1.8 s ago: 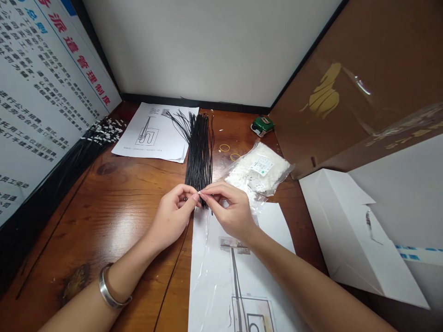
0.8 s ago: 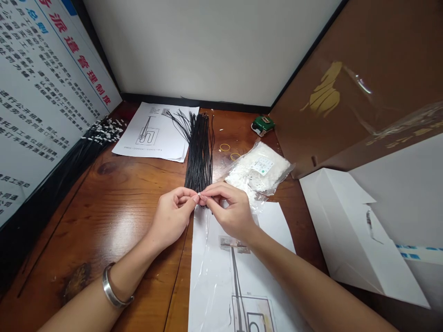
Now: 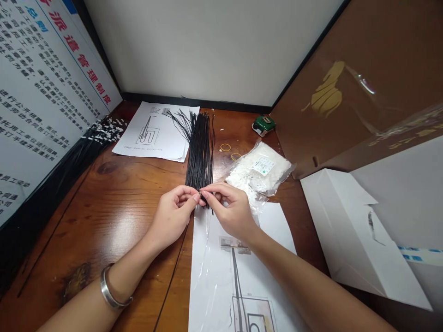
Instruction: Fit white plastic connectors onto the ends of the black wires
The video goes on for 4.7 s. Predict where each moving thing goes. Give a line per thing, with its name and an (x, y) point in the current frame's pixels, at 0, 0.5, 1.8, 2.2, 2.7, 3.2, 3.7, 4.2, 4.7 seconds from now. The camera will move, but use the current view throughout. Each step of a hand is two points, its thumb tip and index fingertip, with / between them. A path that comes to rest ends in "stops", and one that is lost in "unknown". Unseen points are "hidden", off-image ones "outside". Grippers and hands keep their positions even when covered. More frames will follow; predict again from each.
left hand: (203, 195)/(201, 199) (191, 184)/(187, 189) (201, 194)/(200, 199) stops

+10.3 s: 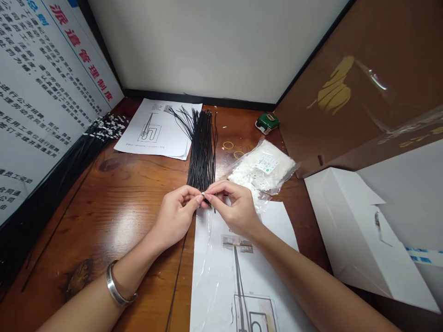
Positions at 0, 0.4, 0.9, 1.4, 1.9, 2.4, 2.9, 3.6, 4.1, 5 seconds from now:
thin black wire: (181, 258) (183, 258) (188, 266) (150, 256) (107, 244) (58, 230) stops
small white plastic connector: (203, 194) (205, 189) (211, 201) hidden hidden hidden hidden hidden hidden hidden
left hand: (204, 196)/(205, 201) (204, 194)/(206, 199) (211, 204)/(212, 206) unknown
right hand: (207, 195)/(207, 198) (209, 191)/(208, 193) (219, 182)/(217, 181) (222, 191)/(219, 193) (271, 193)/(255, 184) (252, 179)/(247, 174) (251, 176)/(245, 176) (216, 198)/(211, 196) (219, 198)/(217, 198) (211, 202)/(206, 199)

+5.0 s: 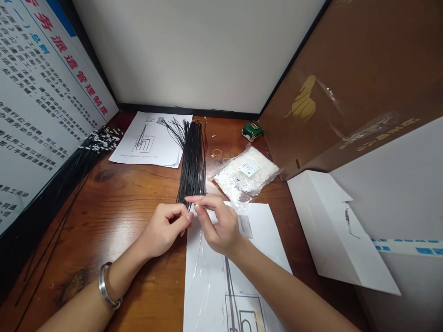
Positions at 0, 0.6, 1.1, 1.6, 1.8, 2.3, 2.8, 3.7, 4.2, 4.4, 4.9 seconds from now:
thin black wire: hidden (170, 271) (183, 262) (182, 265) (182, 265) (179, 264) (191, 264) (177, 265) (168, 264) (166, 263) (164, 263)
small white plastic connector: (193, 205) (194, 205) (194, 205) (194, 206) (195, 206) (195, 206) (196, 207) (191, 210) (199, 199) (198, 195) (194, 196)
left hand: (192, 213)/(182, 232) (195, 206)/(188, 221) (185, 190)/(191, 203) (197, 208)/(193, 231) (196, 205)/(196, 216) (199, 206)/(198, 216) (196, 202)/(198, 220) (195, 200)/(194, 205) (198, 201)/(199, 206) (195, 201)/(197, 204) (194, 201)/(195, 205)
right hand: (200, 207)/(194, 204) (200, 213)/(195, 211) (187, 229)/(179, 231) (202, 211)/(195, 207) (201, 210)/(194, 207) (209, 202)/(205, 199) (203, 207)/(198, 203) (198, 214)/(192, 214) (202, 199)/(200, 198) (202, 198)/(197, 197) (198, 198)/(194, 199)

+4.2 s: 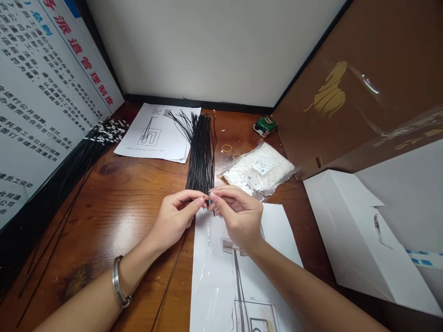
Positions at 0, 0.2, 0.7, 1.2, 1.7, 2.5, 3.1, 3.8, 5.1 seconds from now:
thin black wire: (176, 266) (173, 263) (170, 263) (166, 263) stops
right hand: (212, 196)/(211, 196) (212, 195)/(207, 194) (207, 195)/(204, 196) (207, 196)/(203, 198) (205, 196)/(202, 197) (206, 197)/(202, 197) (206, 199)/(204, 197) (209, 194)/(208, 192) (208, 196)/(202, 195)

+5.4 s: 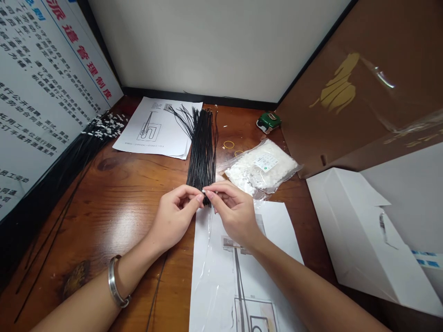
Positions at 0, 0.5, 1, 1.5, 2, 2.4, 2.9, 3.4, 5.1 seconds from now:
left hand: (204, 196)/(203, 201) (203, 195)/(203, 201) (203, 194)/(204, 199) (203, 195)/(205, 200) (203, 195)/(205, 201) (202, 195)/(205, 201) (205, 194)/(206, 199) (203, 195)/(205, 201) (139, 160)/(129, 149)

